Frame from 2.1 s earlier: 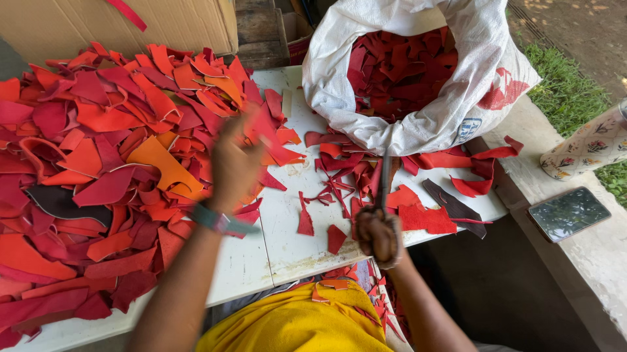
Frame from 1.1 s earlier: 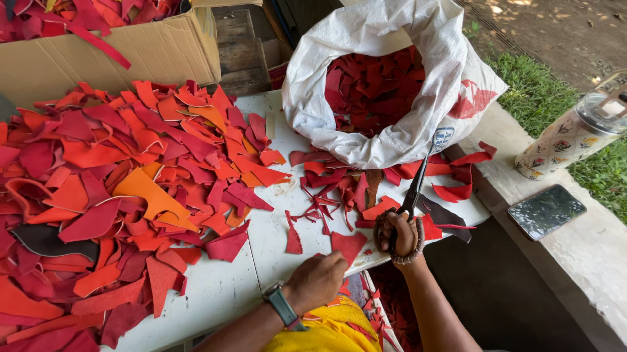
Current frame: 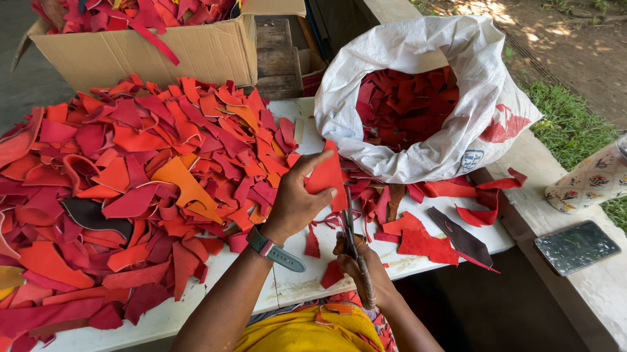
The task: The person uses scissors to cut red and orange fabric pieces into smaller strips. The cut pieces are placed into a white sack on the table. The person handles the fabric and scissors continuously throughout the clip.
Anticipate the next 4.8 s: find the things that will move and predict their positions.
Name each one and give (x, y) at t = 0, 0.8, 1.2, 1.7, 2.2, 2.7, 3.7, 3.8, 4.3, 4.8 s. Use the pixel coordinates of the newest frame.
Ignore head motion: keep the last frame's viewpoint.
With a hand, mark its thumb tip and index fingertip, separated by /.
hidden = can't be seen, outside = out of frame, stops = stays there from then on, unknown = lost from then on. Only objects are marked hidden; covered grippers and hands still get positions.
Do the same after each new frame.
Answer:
large black scissors with wrapped handles: (351, 240) (350, 235) (353, 234) (359, 227) (408, 226) (409, 222) (413, 224) (413, 223) (414, 225) (396, 214)
red triangular fabric piece: (327, 177) (331, 192) (337, 208) (346, 221) (182, 115) hidden hidden hidden hidden hidden
orange-red notched fabric piece: (342, 176) (342, 176) (342, 176) (342, 176) (342, 176) (342, 176) (342, 176) (351, 183) (339, 191) (312, 199)
small red triangular scrap: (331, 275) (331, 275) (331, 275) (331, 275) (331, 275) (348, 299) (353, 309) stops
bunch of thin crimson offcuts: (340, 211) (340, 211) (340, 211) (340, 211) (340, 211) (348, 221) (347, 238) stops
left hand: (334, 191)/(331, 152) (338, 207)/(335, 168) (340, 218)/(340, 184) (345, 225)/(349, 197) (205, 136)/(193, 111) (354, 252)/(349, 235) (350, 204)/(346, 201) (347, 180)/(344, 183) (330, 211)/(325, 203) (307, 190)/(300, 179)
right hand: (341, 260)/(340, 256) (337, 251)/(338, 258) (338, 250)/(340, 260) (343, 248)/(345, 252) (391, 235)/(392, 252) (393, 234)/(393, 251) (393, 234)/(392, 252) (394, 235)/(392, 253) (394, 234)/(394, 251) (368, 226)/(372, 235)

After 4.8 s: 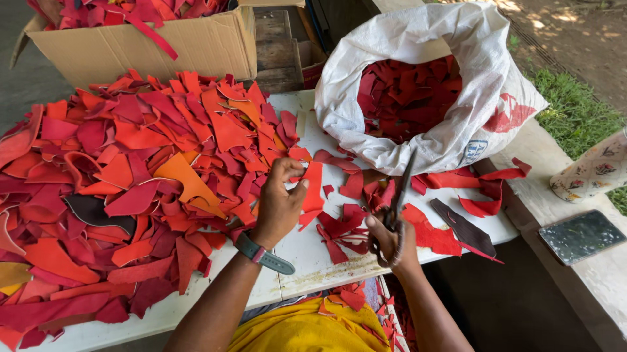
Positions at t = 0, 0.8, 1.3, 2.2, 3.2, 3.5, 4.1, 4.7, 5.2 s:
large black scissors with wrapped handles: (397, 205) (369, 194) (367, 200) (365, 211) (341, 232) (338, 232) (342, 228) (351, 226) (354, 226)
orange-red notched fabric piece: (312, 191) (313, 193) (315, 184) (311, 162) (318, 149) (318, 165) (321, 176) (335, 205) (340, 216)
left hand: (307, 182)/(300, 171) (317, 207)/(314, 187) (323, 215)/(318, 183) (319, 201)/(313, 158) (322, 177)/(318, 141) (321, 190)/(324, 157) (326, 197)/(327, 162) (340, 225)/(340, 187) (340, 227)/(343, 194)
right hand: (369, 218)/(373, 227) (332, 219)/(338, 209) (333, 219)/(336, 215) (339, 223)/(337, 227) (327, 242)/(330, 250) (326, 246)/(325, 250) (329, 243)/(328, 248) (336, 240)/(335, 246) (339, 241)/(338, 249)

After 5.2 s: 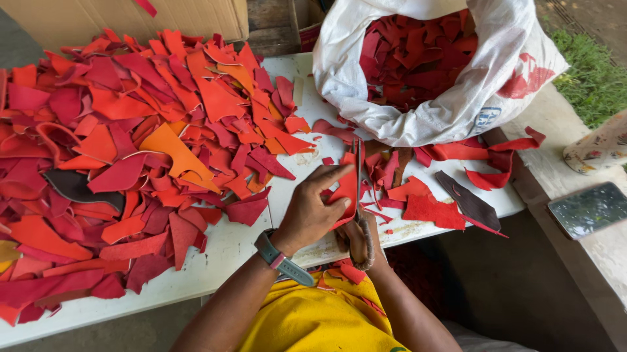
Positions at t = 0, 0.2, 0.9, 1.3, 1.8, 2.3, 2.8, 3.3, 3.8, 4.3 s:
large black scissors with wrapped handles: (359, 200) (366, 200) (416, 192) (415, 190) (401, 187) (390, 184) (375, 190) (384, 187) (376, 179) (384, 166)
orange-red notched fabric piece: (346, 191) (318, 165) (157, 61) stops
long red tapered fabric piece: (357, 160) (357, 160) (357, 160) (377, 153) (353, 174) (351, 192) (336, 201) (330, 169) (314, 178) (310, 174)
left hand: (345, 202)/(350, 167) (319, 172)/(320, 144) (299, 139)/(302, 130) (368, 162)/(360, 141) (340, 176)/(333, 157) (341, 202)/(339, 185) (336, 176)/(331, 168) (327, 187)/(326, 161) (315, 188)/(322, 151) (301, 165)/(283, 139)
right hand: (343, 216)/(340, 224) (354, 214)/(352, 230) (400, 204)/(400, 218) (399, 203)/(396, 216) (369, 201)/(375, 204) (358, 208)/(362, 204) (349, 229)/(351, 226) (349, 211)/(353, 207) (340, 204)/(345, 199) (342, 193)/(350, 182)

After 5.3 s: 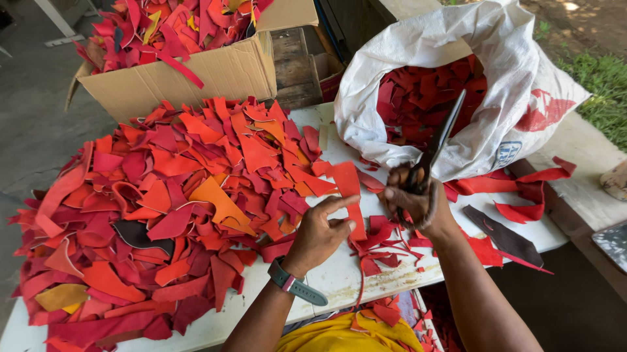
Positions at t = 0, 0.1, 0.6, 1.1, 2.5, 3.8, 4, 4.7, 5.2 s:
large black scissors with wrapped handles: (423, 168) (417, 180) (376, 211) (378, 217) (360, 235) (375, 220) (374, 222) (450, 212) (440, 216)
long red tapered fabric piece: (349, 194) (339, 183) (332, 181) (326, 182) (337, 200) (326, 201) (324, 200) (134, 111) (152, 136)
left hand: (354, 224)/(360, 196) (346, 212)/(351, 183) (340, 205)/(342, 174) (332, 196)/(327, 169) (340, 206)/(338, 186) (330, 211)/(322, 171) (328, 209)/(320, 167) (157, 131)/(136, 106) (258, 170)/(258, 163)
right hand: (386, 189)/(391, 184) (381, 207)/(390, 208) (353, 230)/(358, 244) (353, 234)/(357, 246) (343, 250)/(347, 254) (363, 235)/(347, 242) (350, 242)/(346, 247) (421, 229)/(420, 235) (411, 230)/(411, 241)

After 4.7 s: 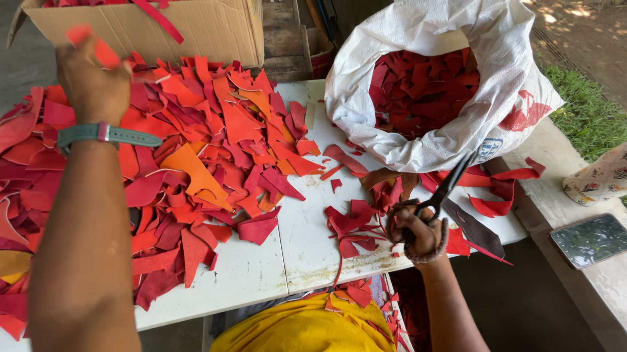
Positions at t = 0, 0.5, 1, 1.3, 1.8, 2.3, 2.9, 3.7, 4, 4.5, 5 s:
large black scissors with wrapped handles: (437, 199) (426, 203) (426, 204) (429, 203) (410, 185) (405, 169) (391, 169) (384, 169) (383, 175) (366, 175) (369, 178)
long red tapered fabric piece: (95, 47) (116, 81) stops
rounded red fabric piece: (345, 160) (345, 160) (361, 155) (379, 177) (375, 198) (348, 206) (343, 204) (364, 214) (349, 206) (334, 196) (325, 194)
left hand: (124, 76)/(98, 40) (241, 135)/(242, 128) (341, 165)/(355, 148) (366, 187)/(359, 185) (355, 208)/(354, 200) (335, 206)/(326, 184) (339, 191)/(333, 183) (347, 229)/(346, 204) (338, 231)/(338, 210) (321, 196)/(313, 198) (317, 207)/(313, 191)
right hand: (406, 214)/(404, 220) (395, 214)/(394, 225) (395, 218)/(393, 224) (388, 216)/(389, 218) (365, 195)/(372, 184) (367, 192)/(360, 186) (360, 193)/(356, 186) (360, 197)/(355, 185) (357, 199)/(354, 188) (341, 198)/(340, 196) (346, 186)/(347, 185)

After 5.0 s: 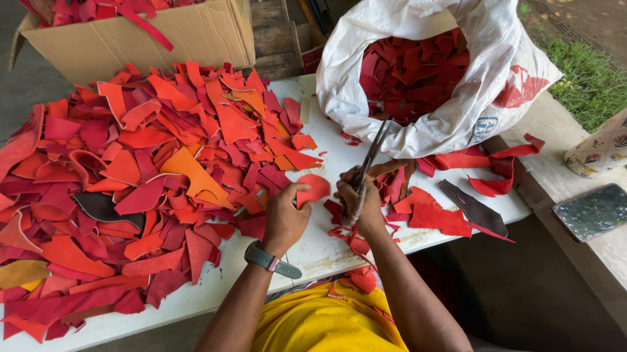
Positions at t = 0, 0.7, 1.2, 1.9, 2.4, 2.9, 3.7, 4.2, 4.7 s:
large black scissors with wrapped handles: (362, 173) (351, 168) (370, 171) (374, 179) (362, 162) (364, 186) (331, 229) (331, 224) (330, 221)
rounded red fabric piece: (312, 190) (323, 213) (320, 202) (337, 216) (340, 212) (312, 171) (282, 140) (297, 155) (293, 154)
left hand: (314, 206)/(309, 190) (322, 222)/(319, 201) (317, 210)/(316, 199) (344, 217)/(329, 229) (333, 221)/(329, 205) (315, 201)/(318, 174) (295, 167)/(290, 126) (308, 179)/(305, 144) (302, 168)/(299, 144)
right hand: (341, 182)/(342, 182) (325, 187)/(332, 190) (336, 178)/(336, 185) (348, 185)/(344, 193) (337, 181)/(343, 186) (325, 209)/(330, 202) (323, 248)/(319, 242) (319, 237)/(323, 244) (319, 236)/(324, 248)

